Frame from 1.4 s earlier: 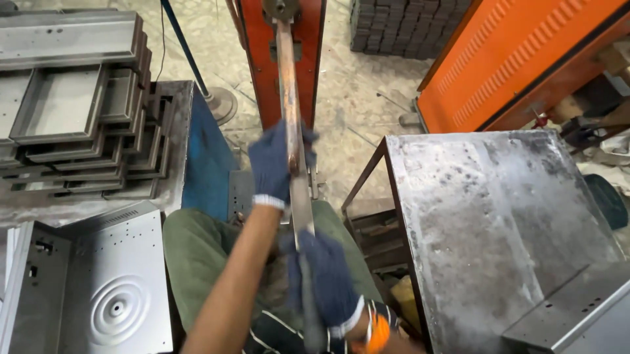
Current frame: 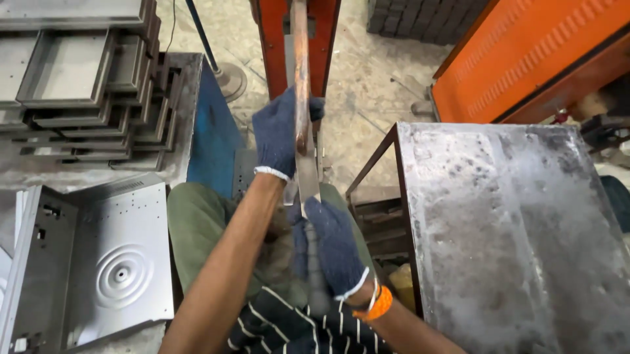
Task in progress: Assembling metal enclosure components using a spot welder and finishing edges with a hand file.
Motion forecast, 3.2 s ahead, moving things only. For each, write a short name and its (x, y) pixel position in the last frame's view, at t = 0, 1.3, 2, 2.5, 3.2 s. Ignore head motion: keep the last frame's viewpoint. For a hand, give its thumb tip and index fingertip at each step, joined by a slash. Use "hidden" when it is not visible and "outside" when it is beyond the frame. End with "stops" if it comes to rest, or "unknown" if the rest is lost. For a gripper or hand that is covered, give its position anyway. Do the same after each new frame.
flat metal hand file with dark handle: (309, 193) (389, 208) (315, 197) (306, 205) (317, 208)
left hand: (292, 97)/(307, 97) (261, 149)/(272, 147) (298, 94)/(309, 90) (295, 100)/(316, 103) (303, 109)/(323, 116)
right hand: (309, 209)/(295, 223) (393, 222)/(377, 225) (314, 206)/(300, 220) (307, 212)/(291, 233) (319, 222)/(302, 234)

